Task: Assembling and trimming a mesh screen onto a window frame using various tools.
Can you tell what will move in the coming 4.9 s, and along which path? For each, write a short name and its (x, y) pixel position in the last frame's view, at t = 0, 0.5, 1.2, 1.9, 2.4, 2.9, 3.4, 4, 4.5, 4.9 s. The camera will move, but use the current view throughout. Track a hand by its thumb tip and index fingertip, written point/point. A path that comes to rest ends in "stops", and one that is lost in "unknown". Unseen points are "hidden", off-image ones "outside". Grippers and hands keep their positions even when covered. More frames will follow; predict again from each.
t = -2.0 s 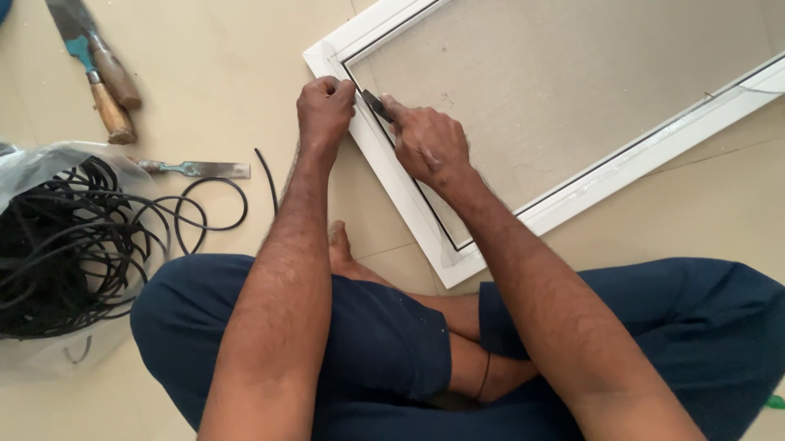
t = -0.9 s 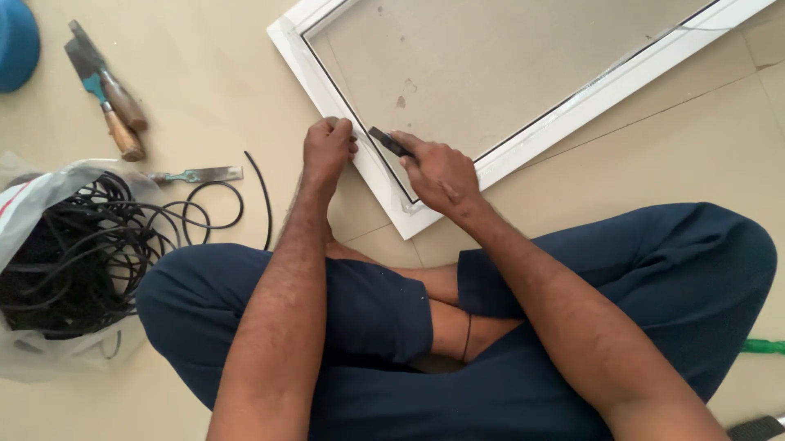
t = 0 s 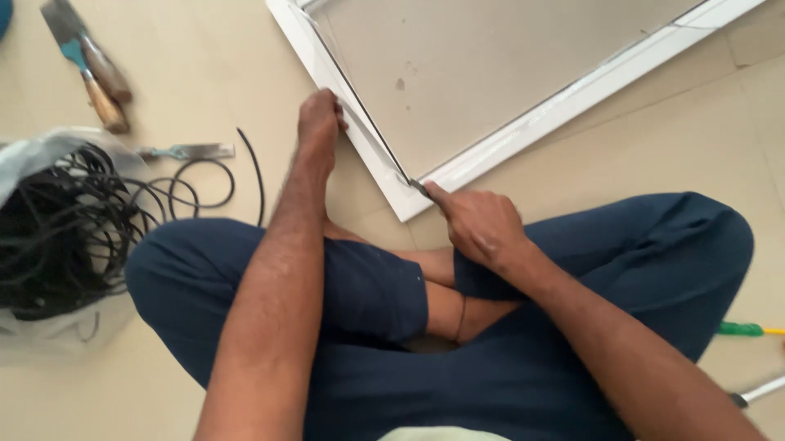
black utility knife with orange end: (422, 190) (442, 179) (415, 185) (411, 197) (416, 206) (427, 192) (411, 198) (417, 196) (409, 198) (410, 201)
long strip of excess mesh: (346, 119) (395, 182) (390, 180) (382, 178) stops
left hand: (328, 99)/(339, 106) (393, 176)/(386, 186) (390, 176)/(384, 188) (390, 180)/(382, 189) (390, 182)/(381, 189) (389, 192)/(381, 195) (390, 188)/(381, 189) (390, 191)/(383, 193) stops
right hand: (447, 206)/(428, 180) (455, 197)/(450, 164) (428, 203)/(422, 175) (434, 215)/(418, 189) (438, 221)/(422, 198) (438, 208)/(432, 180) (423, 226)/(419, 192) (421, 220)/(423, 183) (416, 221)/(416, 186) (413, 224)/(416, 188)

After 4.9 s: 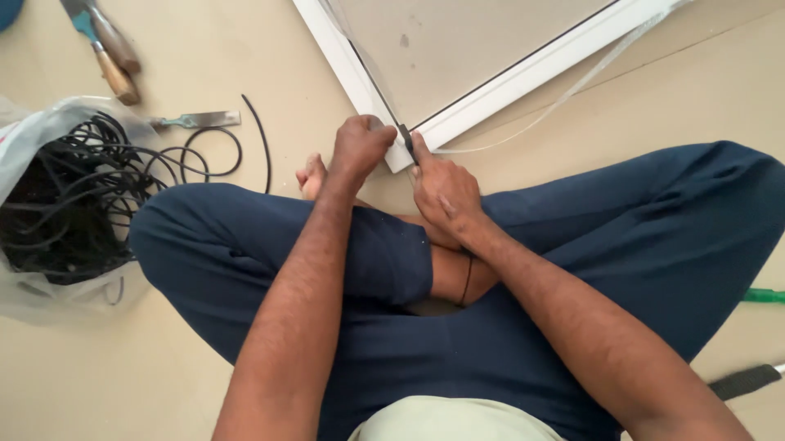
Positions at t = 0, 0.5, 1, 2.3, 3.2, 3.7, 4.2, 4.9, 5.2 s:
black utility knife with orange end: (408, 143) (543, 28) (562, 74) (724, 257) hidden hidden hidden hidden hidden
long strip of excess mesh: (379, 123) (310, 57) outside (342, 59) (218, 85) (212, 123) (232, 137) (232, 131) (240, 136)
left hand: (388, 128)/(383, 137) (314, 72)/(326, 78) (170, 1)/(185, 7) (274, 62)/(278, 66) (164, 89)/(174, 96) (201, 135)/(218, 118) (230, 147)/(248, 123) (218, 148)/(246, 114) (227, 150)/(261, 130)
right hand: (412, 168)/(415, 128) (526, 68)/(528, 48) (569, 59)/(565, 61) (724, 267)/(727, 251) outside unknown

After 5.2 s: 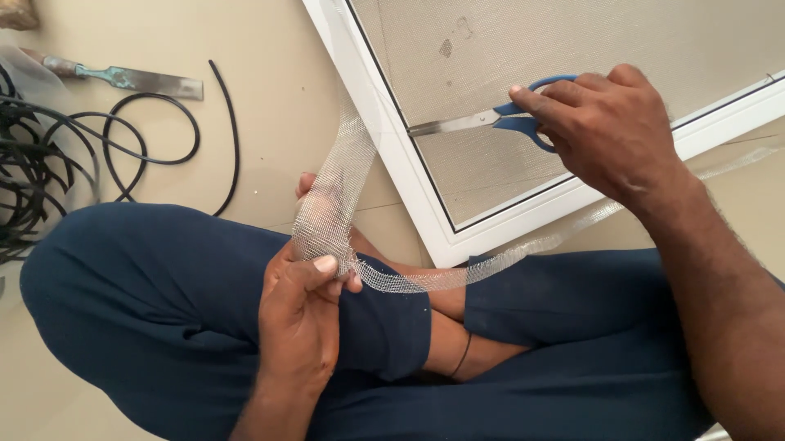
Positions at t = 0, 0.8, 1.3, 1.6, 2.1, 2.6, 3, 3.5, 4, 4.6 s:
blue-handled scissors: (500, 116) (518, 110) (535, 108) (539, 107) (527, 105) (528, 107) (536, 105) outside outside outside
long strip of excess mesh: (325, 233) (366, 237) (337, 229) (339, 229) (329, 234) (333, 235) (340, 236) (300, 224) (306, 112) outside
left hand: (321, 259)/(339, 220) (362, 271)/(371, 270) (327, 264)/(343, 242) (325, 267)/(344, 245) (315, 273)/(333, 258) (316, 274)/(335, 261) (323, 274)/(344, 256) (273, 259)/(297, 274) outside outside
right hand: (540, 125)/(520, 91) (540, 98)/(516, 81) (532, 108)/(519, 81) (534, 111)/(518, 83) (529, 108)/(511, 78) (533, 109)/(514, 75) (548, 90)/(518, 69) unknown

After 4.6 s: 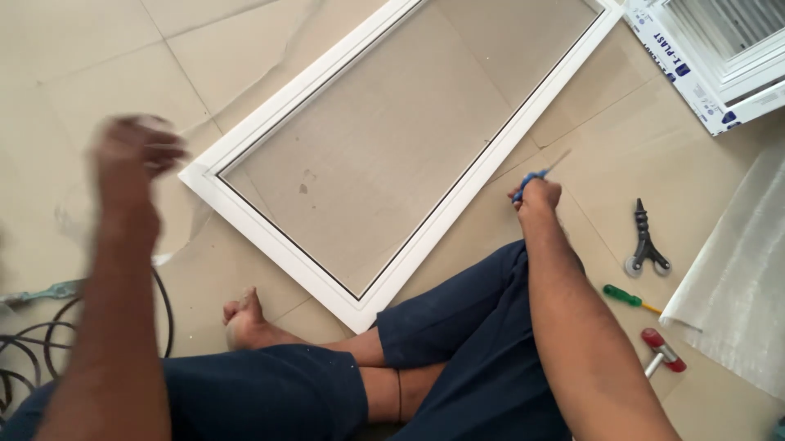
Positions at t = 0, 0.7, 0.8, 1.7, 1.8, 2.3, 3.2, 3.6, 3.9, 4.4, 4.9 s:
black utility knife with orange end: hidden hidden hidden hidden hidden hidden (584, 364) (557, 366) (534, 330) (488, 253) (320, 194)
blue-handled scissors: (536, 179) (551, 236) stops
white window frame with mesh screen: (415, 123) (424, 116) (423, 115) (371, 56) (369, 55) (343, 95) (402, 222) stops
left hand: (149, 130)/(158, 125) (233, 162)/(204, 145) (233, 162)/(207, 152) (242, 223)/(237, 218) (251, 229)/(247, 225) (289, 266)/(283, 270) unknown
right hand: (526, 175)/(522, 179) (485, 177)/(489, 177) (484, 172)/(488, 174) (453, 151)/(456, 151) (456, 146)/(458, 146) (451, 101)/(445, 103) (622, 377)/(640, 358) (564, 356)/(576, 338) unknown

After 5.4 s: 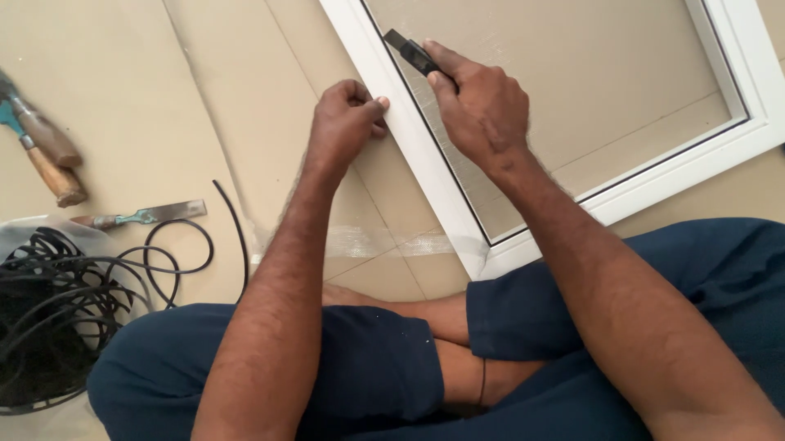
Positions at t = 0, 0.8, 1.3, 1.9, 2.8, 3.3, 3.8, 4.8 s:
black utility knife with orange end: (418, 58) (416, 68) (431, 91) (461, 143) (499, 210) (515, 250) (552, 222) (462, 129)
left hand: (385, 100)/(377, 107) (391, 106)/(381, 112) (393, 104)/(385, 109) (396, 102)/(388, 108) (396, 103)/(389, 108) (388, 104)/(382, 109) (417, 121)/(398, 124) (412, 113)/(405, 130)
right hand: (432, 76)/(429, 44) (433, 91)/(430, 57) (446, 114)/(442, 80) (483, 166)/(473, 137) (524, 230)/(509, 204) (540, 268)/(524, 248) (569, 250)/(563, 212) (483, 147)/(476, 121)

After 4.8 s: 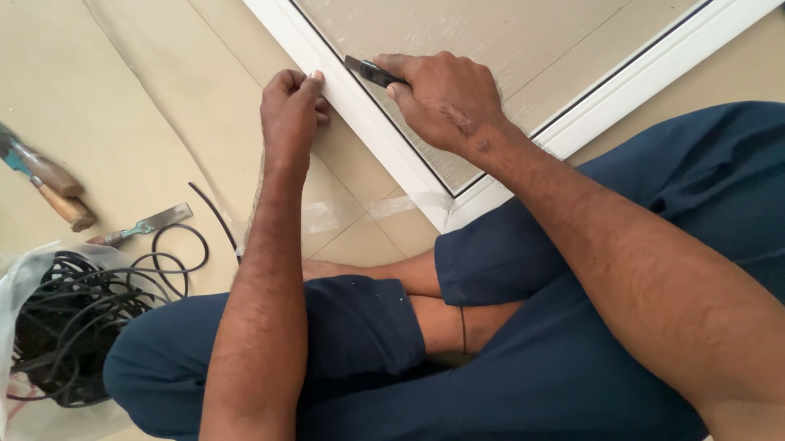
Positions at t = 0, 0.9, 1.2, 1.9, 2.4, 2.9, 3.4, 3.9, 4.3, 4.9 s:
black utility knife with orange end: (375, 74) (408, 126) (433, 159) (446, 172) (459, 192) (593, 68) (563, 19) (424, 116) (407, 111) (403, 113)
long strip of excess mesh: (321, 217) (321, 217) (321, 217) (321, 217) (321, 217) (321, 217) (302, 184) (280, 137) (279, 132) (275, 119)
left hand: (318, 71)/(318, 92) (319, 70)/(320, 85) (317, 75)/(320, 91) (320, 71)/(322, 87) (316, 72)/(318, 87) (404, 156)/(403, 157) (413, 152)/(403, 164) (395, 138)/(394, 147) (396, 132)/(389, 145) (398, 139)/(394, 151)
right hand: (395, 89)/(384, 60) (427, 142)/(416, 116) (451, 176)/(438, 152) (467, 192)/(458, 168) (493, 212)/(478, 194) (606, 36)/(588, 44) (570, 10)/(560, 18) (432, 129)/(429, 104) (420, 126)/(413, 101) (418, 130)/(411, 100)

